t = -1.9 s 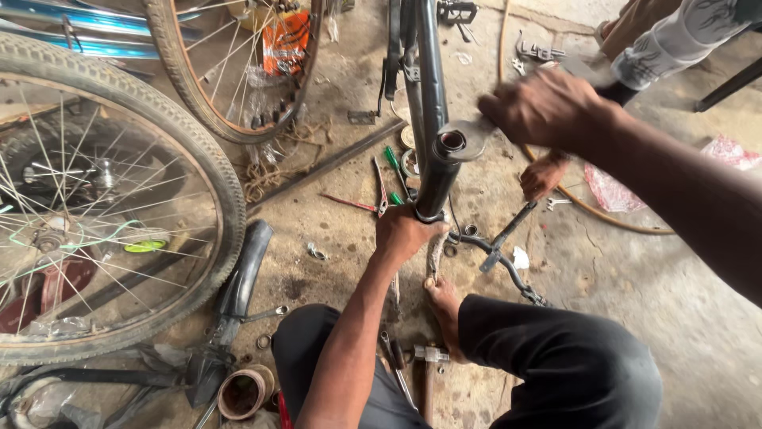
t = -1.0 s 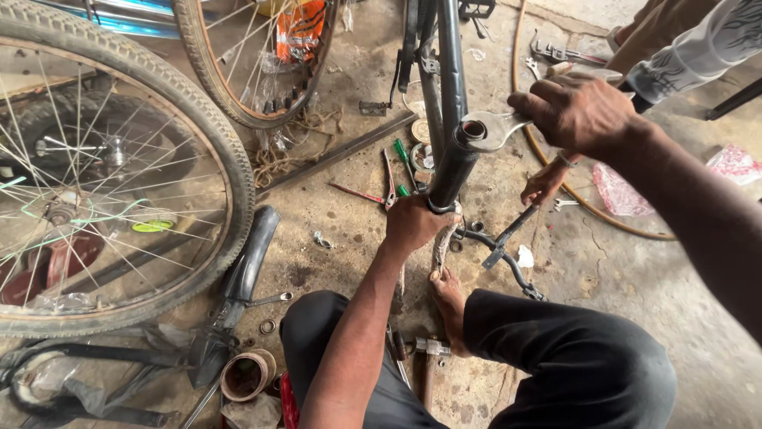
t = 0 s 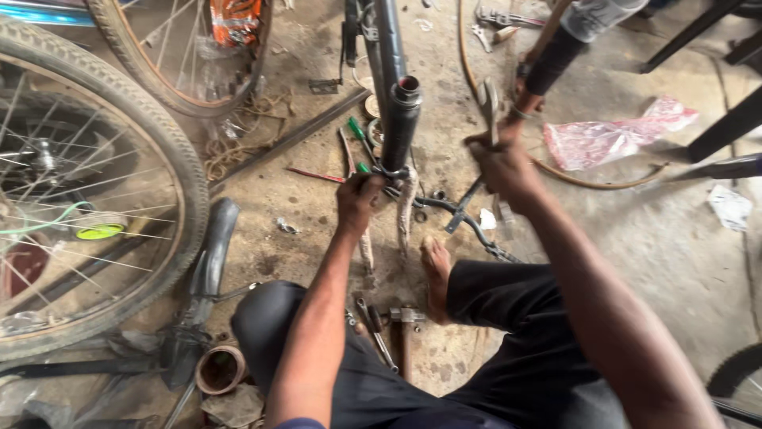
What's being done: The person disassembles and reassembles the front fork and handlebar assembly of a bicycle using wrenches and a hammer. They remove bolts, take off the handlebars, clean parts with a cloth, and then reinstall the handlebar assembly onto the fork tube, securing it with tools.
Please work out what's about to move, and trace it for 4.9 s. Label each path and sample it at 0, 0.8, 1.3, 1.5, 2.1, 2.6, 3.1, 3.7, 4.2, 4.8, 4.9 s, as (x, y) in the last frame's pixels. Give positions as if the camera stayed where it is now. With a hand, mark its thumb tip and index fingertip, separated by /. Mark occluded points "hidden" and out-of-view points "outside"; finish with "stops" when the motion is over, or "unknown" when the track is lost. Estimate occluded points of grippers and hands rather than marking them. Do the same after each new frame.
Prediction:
large silver open-end wrench: (492, 131) (434, 184) (444, 180) (441, 182) (437, 170) (509, 110) (490, 78) (443, 68) (485, 105) (496, 92) (490, 73)
dark bicycle frame with front fork: (400, 113) (401, 121) (431, 135) (423, 138) (398, 117) (418, 108) (425, 111) (428, 110) (428, 118) stops
left hand: (380, 178)/(380, 181) (350, 158)/(365, 183) (373, 178)/(383, 198) (368, 183)/(378, 201) (410, 181)/(389, 178) (419, 174)/(399, 177) (421, 181)/(401, 179) (422, 177)/(404, 175) (425, 183)/(407, 178) (427, 188)/(404, 183) (428, 189)/(405, 187)
right hand: (472, 148)/(466, 147) (423, 177)/(415, 184) (427, 182)/(419, 185) (425, 180)/(419, 185) (434, 166)/(423, 145) (498, 110)/(500, 80) (478, 98)/(448, 65) (456, 104)/(424, 59) (464, 117)/(457, 78) (479, 115)/(483, 96) (474, 110)/(477, 84)

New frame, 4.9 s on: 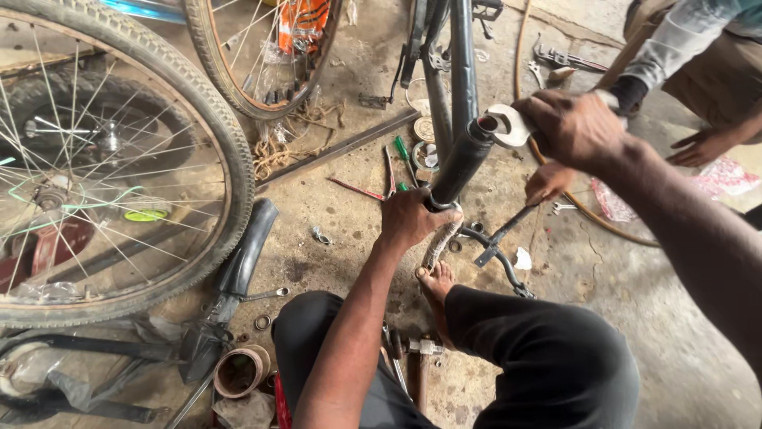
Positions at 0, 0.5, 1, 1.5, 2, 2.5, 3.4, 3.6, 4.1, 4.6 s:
large silver open-end wrench: (557, 116) (554, 95) (567, 108) (587, 151) (577, 155) (504, 182) (445, 289) stops
dark bicycle frame with front fork: (468, 144) (469, 148) (469, 149) (466, 148) (465, 145) (454, 137) (441, 149) (459, 154) (433, 151) (425, 154)
left hand: (461, 216)/(436, 209) (459, 213)/(437, 208) (461, 214)/(437, 208) (460, 215)/(442, 208) (457, 211)/(436, 201) (439, 206)/(425, 195) (379, 204)/(395, 215) (396, 185)/(403, 203) (399, 194)/(409, 209) (395, 194)/(408, 213)
right hand: (522, 145)/(529, 120) (525, 146)/(511, 96) (519, 144)/(517, 111) (509, 164)/(538, 145) (531, 154)/(514, 119) (489, 181)/(498, 179) (419, 205)/(415, 194) (426, 220)/(432, 208) (432, 216)/(433, 210) (428, 222)/(437, 220)

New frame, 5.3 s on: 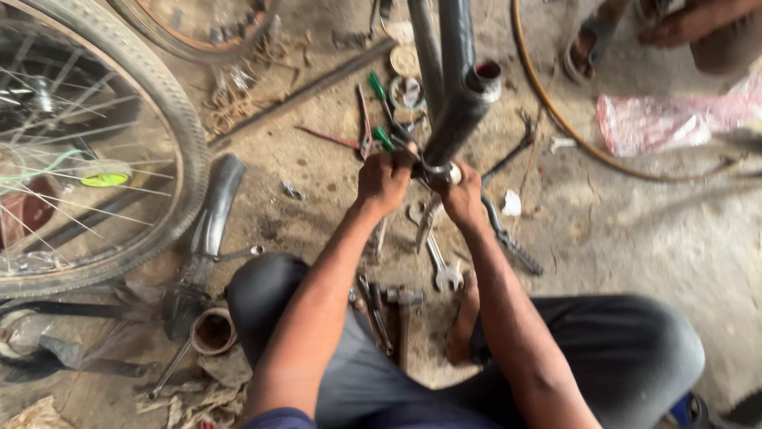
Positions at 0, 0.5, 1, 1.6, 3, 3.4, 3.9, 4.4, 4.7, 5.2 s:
red-handled adjustable pliers: (352, 136) (362, 135) (366, 148) (336, 100) (382, 189) (395, 183) (337, 171) (344, 59) (354, 62) (363, 54)
dark bicycle frame with front fork: (463, 105) (492, 144) (486, 169) (449, 63) (460, 103) (460, 103) (460, 103) (461, 94) (472, 99) (465, 106)
left hand: (413, 146)/(408, 166) (324, 140)/(326, 140) (347, 150)/(346, 148) (316, 115)/(302, 115) (368, 218)/(368, 209) (390, 231)/(381, 196) (344, 236)/(341, 196) (285, 120)/(314, 74) (270, 114)/(328, 63) (268, 102)/(349, 58)
right hand: (430, 177)/(432, 164) (449, 191)/(459, 185) (451, 206)/(454, 196) (431, 146)/(448, 118) (403, 198)/(398, 200) (410, 184)/(405, 183) (370, 213)/(374, 208) (418, 156)/(465, 95) (428, 135)/(494, 57) (443, 119)/(475, 38)

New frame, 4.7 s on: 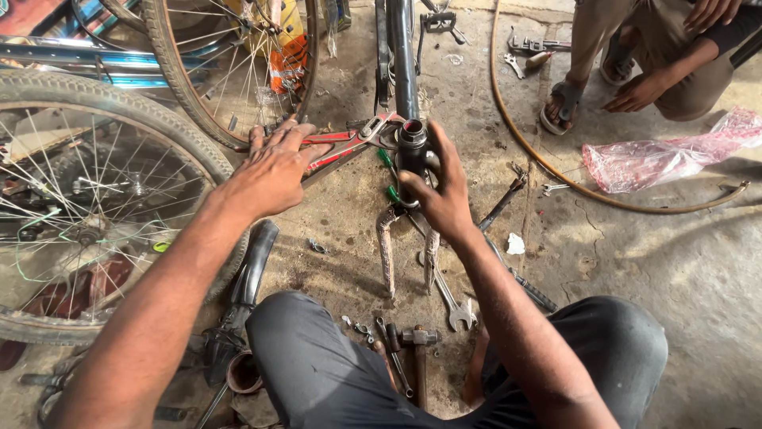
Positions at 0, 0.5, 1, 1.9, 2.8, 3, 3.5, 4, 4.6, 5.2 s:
large silver open-end wrench: (444, 288) (444, 288) (444, 288) (444, 288) (444, 288) (444, 288) (430, 260) (460, 288) (512, 128) (477, 94)
red-handled adjustable pliers: (345, 141) (345, 131) (349, 135) (353, 141) (347, 148) (349, 146) (330, 120) (340, 141) (351, 134) (358, 133)
dark bicycle frame with front fork: (411, 148) (407, 152) (406, 147) (408, 150) (405, 153) (404, 149) (389, 130) (399, 147) (405, 139) (414, 134)
left hand: (290, 179)/(327, 143) (287, 170)/(339, 138) (301, 173)/(348, 138) (307, 162)/(326, 129) (303, 164)/(331, 144) (297, 170)/(315, 128) (282, 146)/(283, 114) (304, 168)/(306, 139) (320, 161)/(319, 134) (331, 166)/(328, 135)
right hand: (398, 179)/(433, 123) (401, 165)/(421, 114) (409, 170)/(422, 117) (416, 171)/(429, 117) (411, 168)/(419, 111) (415, 168)/(421, 113) (436, 269)/(439, 265) (459, 290)/(464, 293) (519, 141)/(510, 120) (478, 107)/(464, 90)

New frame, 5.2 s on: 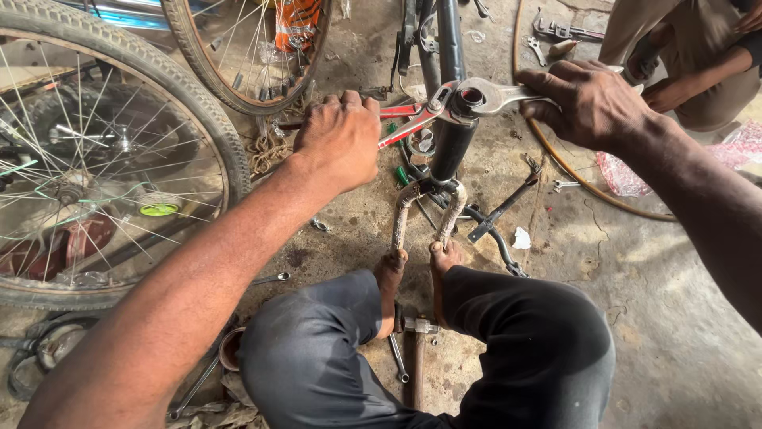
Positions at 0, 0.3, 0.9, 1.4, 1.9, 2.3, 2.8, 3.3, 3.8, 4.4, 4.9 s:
large silver open-end wrench: (548, 89) (542, 94) (541, 106) (551, 136) hidden hidden hidden hidden hidden (556, 329) hidden
red-handled adjustable pliers: (402, 119) (404, 121) (405, 121) (401, 121) (392, 110) (357, 150) (306, 227) stops
dark bicycle frame with front fork: (456, 124) (454, 127) (457, 128) (453, 132) (448, 114) (461, 138) (441, 136) (450, 125) (464, 123) (460, 135) (465, 141)
black handlebar with stem and brake levers: (486, 223) (486, 223) (486, 223) (486, 223) (486, 223) (486, 223) (486, 223) (486, 223) (486, 227) (630, 176) outside
left hand: (354, 149)/(353, 112) (357, 146)/(355, 116) (366, 147)/(358, 113) (354, 146)/(356, 106) (358, 135)/(353, 105) (322, 188)/(321, 185) (342, 173)/(335, 169) (489, 128)/(462, 73) (484, 133)/(454, 73) (450, 106)/(429, 73) (482, 172)/(468, 151)
right hand: (531, 102)/(517, 79) (523, 103)/(517, 82) (527, 116)/(534, 103) (531, 141)/(544, 132) (557, 261)/(556, 257) (506, 146)/(510, 106) (431, 172)/(462, 133) (473, 193)/(476, 185) (481, 255)/(491, 259) (575, 194)/(580, 198) (541, 205)/(536, 190)

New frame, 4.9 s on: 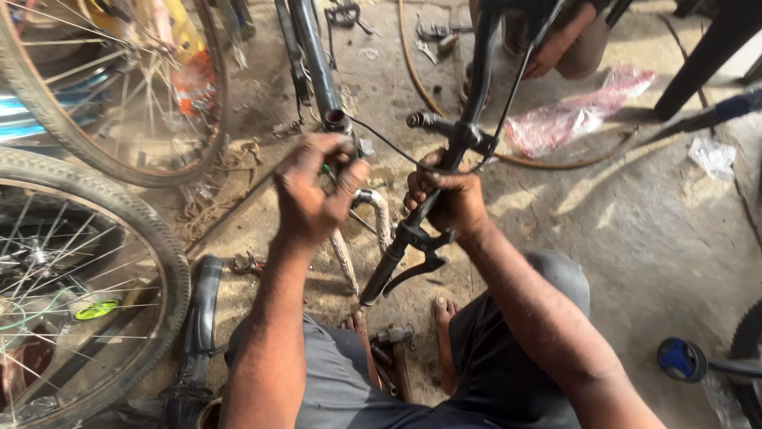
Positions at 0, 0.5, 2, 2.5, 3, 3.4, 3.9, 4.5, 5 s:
black handlebar with stem and brake levers: (466, 135) (505, 105) (415, 96) (419, 108) (363, 41) (354, 37) (340, 91) (288, 88) (276, 102)
left hand: (363, 162)/(350, 148) (340, 145)/(340, 136) (279, 102)/(296, 93) (311, 75)/(284, 34) (226, 24)/outside (165, 50)/(188, 17) (363, 96)/(365, 90) (332, 69)/(339, 74) (321, 75)/(332, 78)
right hand: (433, 177)/(428, 166) (488, 114)/(479, 115) (350, 119)/(341, 94) (384, 179)/(378, 186) (408, 173)/(383, 158) (392, 99)/(406, 54) (363, 98)/(350, 95) (458, 118)/(474, 79) (409, 136)/(396, 129)

